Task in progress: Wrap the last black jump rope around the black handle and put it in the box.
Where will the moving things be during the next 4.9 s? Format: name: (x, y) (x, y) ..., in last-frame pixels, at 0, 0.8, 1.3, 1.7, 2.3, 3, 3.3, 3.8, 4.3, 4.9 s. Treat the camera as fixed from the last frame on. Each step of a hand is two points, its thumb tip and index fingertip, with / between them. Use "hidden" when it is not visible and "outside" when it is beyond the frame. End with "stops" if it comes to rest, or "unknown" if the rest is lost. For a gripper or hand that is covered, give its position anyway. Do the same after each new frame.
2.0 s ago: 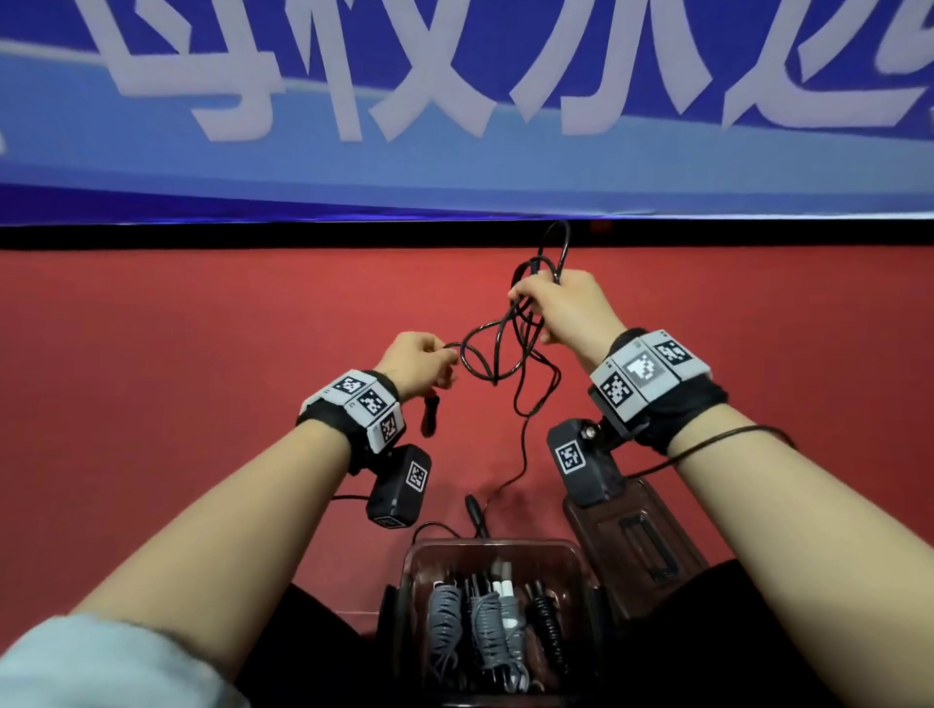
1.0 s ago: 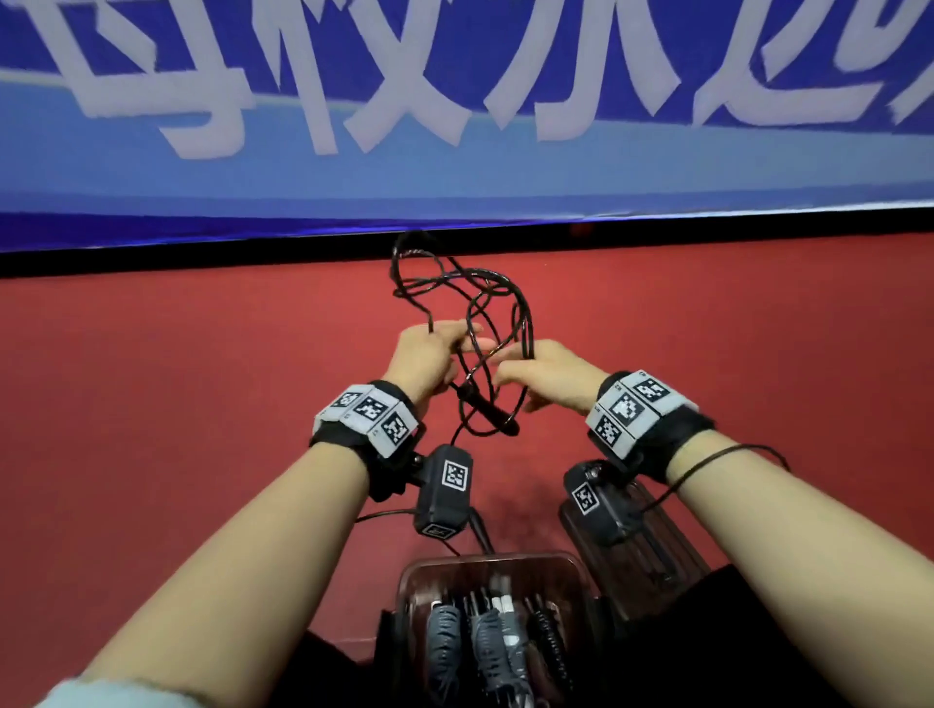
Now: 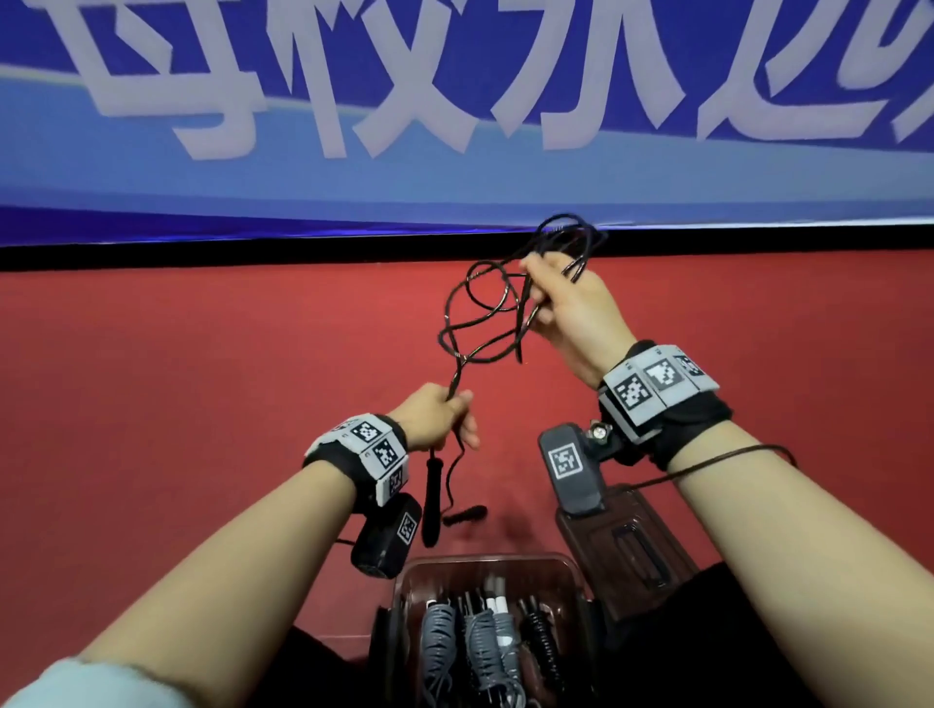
black jump rope: (474, 358) (450, 425) (453, 426) (461, 424) (475, 433) (452, 431) (461, 422) (482, 419) (467, 424) (465, 403)
left hand: (468, 388)/(471, 423) (462, 327)/(482, 340) (450, 340)/(461, 334) (487, 345)/(491, 361) (481, 382)/(485, 406) (459, 332)/(467, 352) (469, 336)/(480, 363) (490, 384)/(503, 378) (505, 356)/(492, 356) (468, 289)/(467, 318)
right hand: (524, 268)/(526, 284) (458, 399)/(449, 387) (460, 374)/(463, 381) (496, 304)/(495, 314) (513, 275)/(508, 282) (460, 371)/(454, 391) (453, 372)/(459, 399) (487, 334)/(482, 348) (503, 320)/(498, 332) (476, 341)/(471, 361)

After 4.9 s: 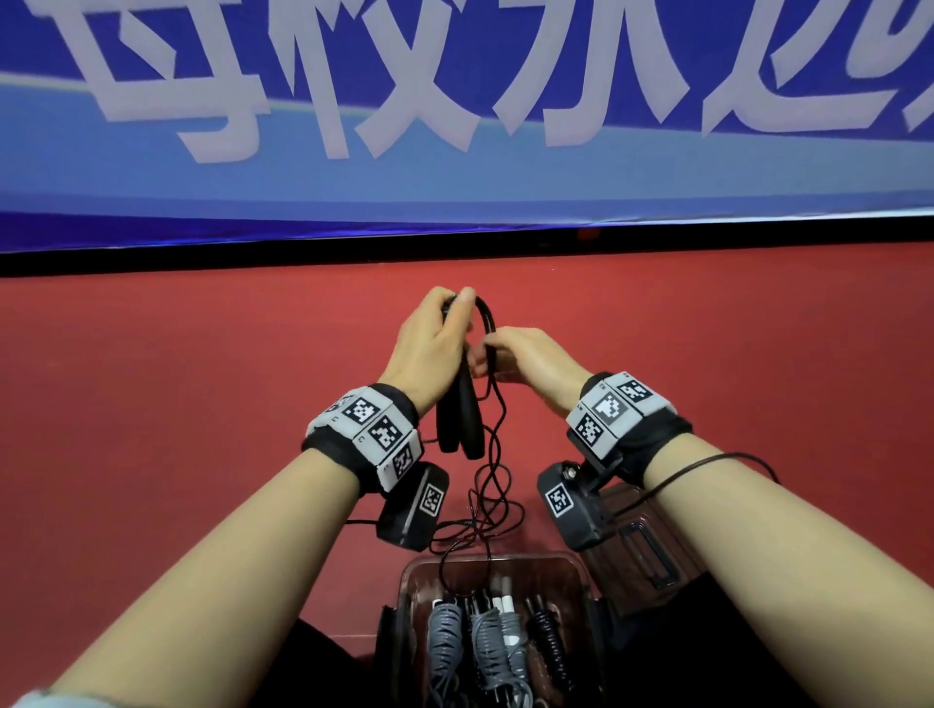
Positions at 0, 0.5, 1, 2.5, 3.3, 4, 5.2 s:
black jump rope: (467, 401) (445, 359) (445, 351) (494, 326) (446, 319) (500, 384) (415, 316)
left hand: (468, 286)/(468, 316) (378, 305)/(410, 304) (368, 296)/(393, 298) (507, 362)/(487, 360) (452, 301)/(435, 355) (490, 347)/(455, 408) (382, 300)/(397, 344)
right hand: (478, 339)/(473, 358) (448, 388)/(448, 405) (410, 370)/(405, 388) (515, 288)/(492, 338) (466, 354)/(483, 369) (490, 355)/(535, 353) (466, 358)/(482, 378)

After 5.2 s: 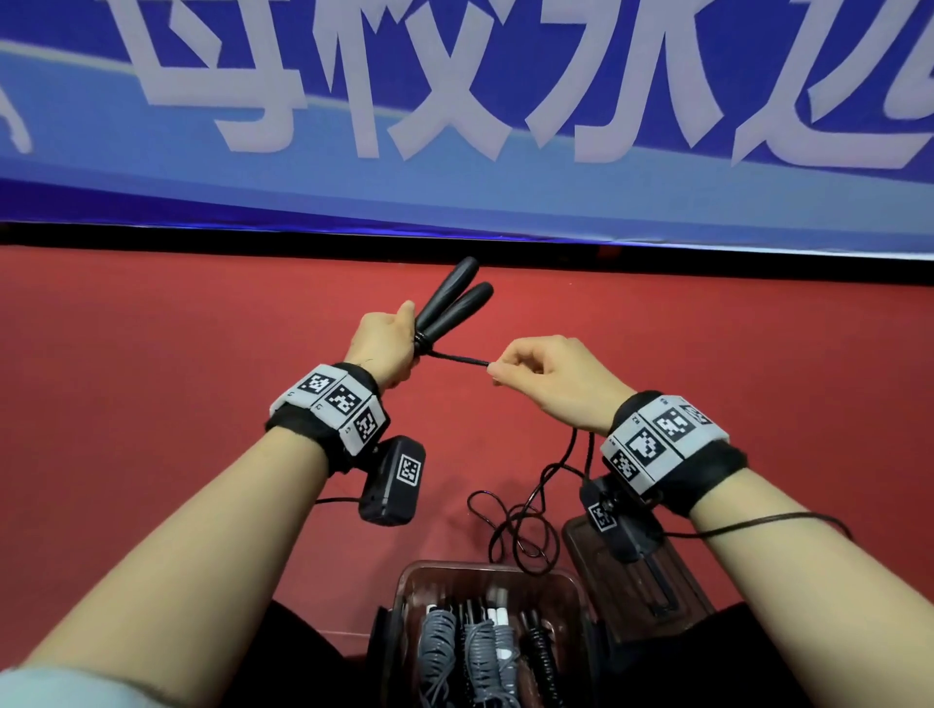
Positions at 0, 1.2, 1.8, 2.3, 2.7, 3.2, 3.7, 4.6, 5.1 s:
black jump rope: (441, 320) (549, 405) (500, 319) (460, 340) (438, 342) (531, 404) (515, 336) (444, 336) (501, 399)
left hand: (408, 301)/(419, 346) (554, 404)/(504, 425) (473, 293)/(474, 339) (440, 314)/(443, 362) (425, 327)/(407, 358) (525, 365)/(505, 428) (498, 327)/(488, 346) (419, 312)/(415, 344) (495, 351)/(460, 406)
right hand: (489, 365)/(503, 387) (549, 329)/(554, 360) (512, 362)/(529, 409) (493, 364)/(504, 388) (499, 353)/(516, 380) (531, 319)/(540, 347) (505, 350)/(515, 398) (483, 363)/(481, 383) (498, 357)/(513, 361)

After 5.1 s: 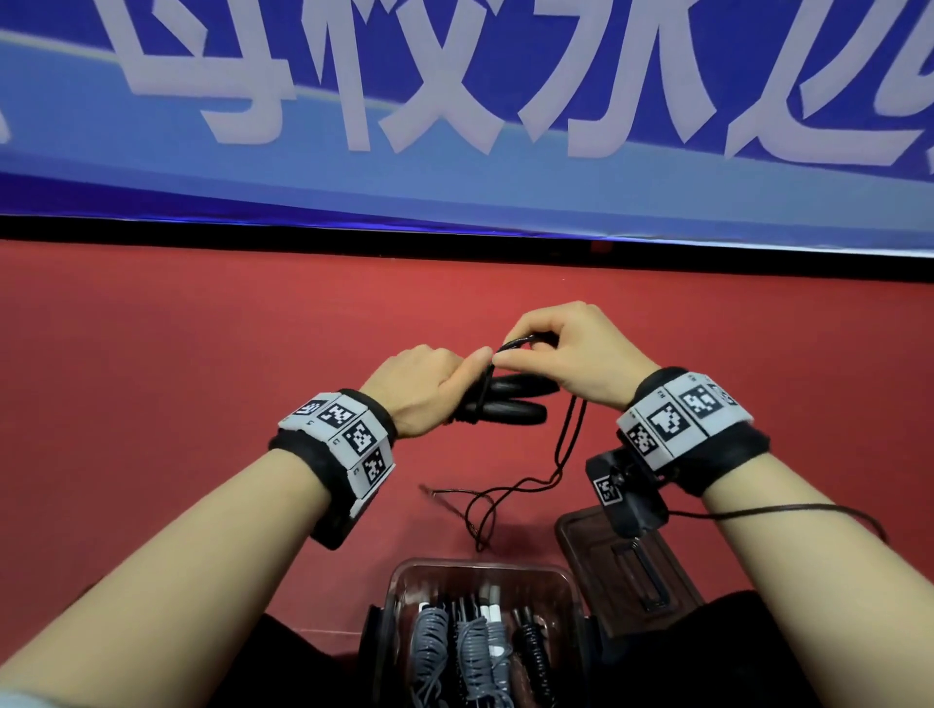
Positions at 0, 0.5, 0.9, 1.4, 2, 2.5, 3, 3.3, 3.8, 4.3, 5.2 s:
black jump rope: (493, 397) (520, 356) (495, 328) (437, 332) (496, 396) (519, 413) (511, 357) (489, 344) (450, 318) (451, 337) (523, 401)
left hand: (488, 348)/(452, 404) (521, 342)/(508, 347) (476, 307)/(477, 349) (424, 309)/(423, 346) (493, 364)/(473, 405) (519, 415)/(480, 416) (487, 357)/(499, 366) (461, 340)/(489, 333) (445, 305)/(438, 325) (442, 330)/(425, 337) (537, 403)/(517, 377)
right hand: (490, 354)/(505, 359) (542, 354)/(532, 358) (488, 344)/(491, 407) (473, 369)/(477, 381) (486, 345)/(514, 368) (504, 358)/(527, 381) (516, 368)/(513, 392) (502, 346)/(507, 391) (480, 360)/(479, 374) (483, 349)/(477, 359) (512, 342)/(530, 360)

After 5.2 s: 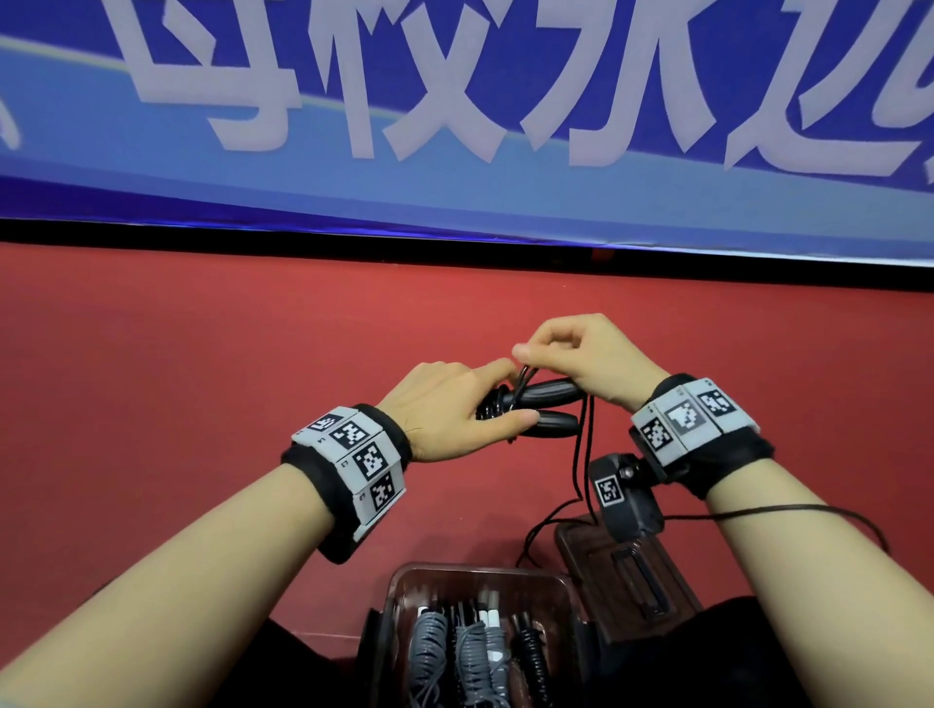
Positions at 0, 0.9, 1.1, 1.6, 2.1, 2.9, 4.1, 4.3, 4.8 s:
black jump rope: (522, 406) (479, 324) (473, 323) (460, 355) (507, 389) (509, 355) (486, 380) (496, 387) (522, 381)
left hand: (535, 408)/(516, 382) (483, 314)/(480, 336) (476, 315)/(465, 332) (458, 351)/(433, 360) (520, 382)/(507, 368) (519, 357)/(517, 338) (482, 340)/(485, 366) (525, 400)/(489, 398) (540, 394)/(529, 375)
right hand: (511, 348)/(529, 366) (491, 340)/(493, 375) (488, 343)/(500, 383) (481, 367)/(490, 385) (496, 356)/(520, 369) (523, 365)/(510, 377) (491, 333)/(502, 365) (494, 341)/(505, 373) (524, 334)/(534, 357)

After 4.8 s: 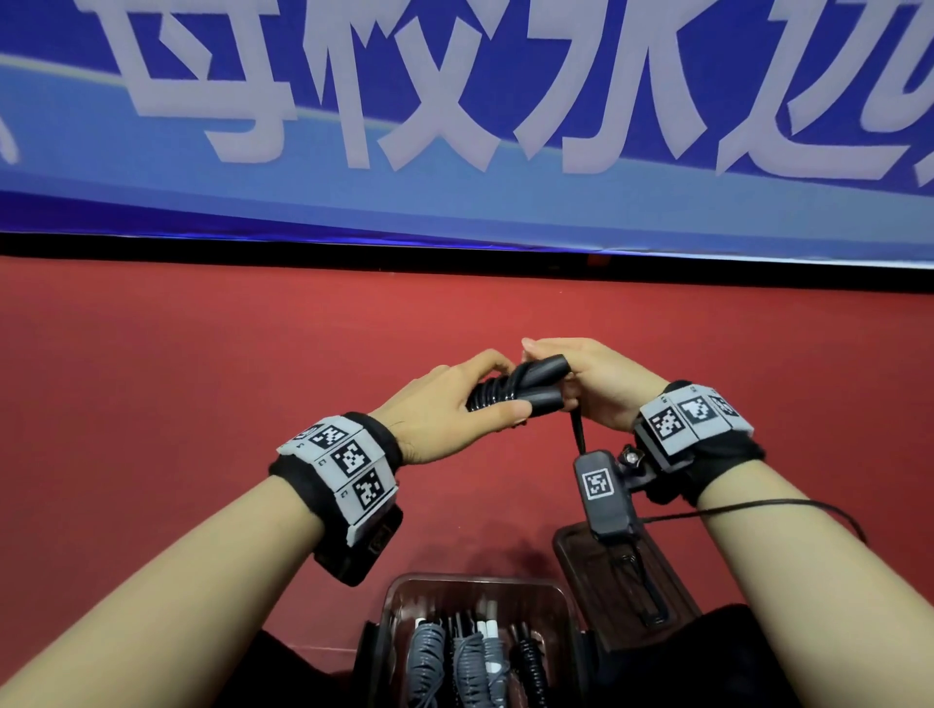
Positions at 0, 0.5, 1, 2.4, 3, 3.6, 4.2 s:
black jump rope: (512, 390) (482, 343) (436, 359) (524, 409) (462, 349) (447, 370) (507, 408)
left hand: (529, 403)/(520, 384) (494, 341)/(493, 321) (452, 342)/(431, 353) (538, 415)/(531, 344) (468, 312)/(469, 331) (464, 348)/(443, 375) (538, 434)/(519, 336)
right hand: (514, 343)/(524, 366) (504, 348)/(494, 377) (469, 372)/(468, 386) (508, 369)/(523, 384) (479, 372)/(460, 379) (462, 365)/(464, 373) (485, 377)/(502, 375)

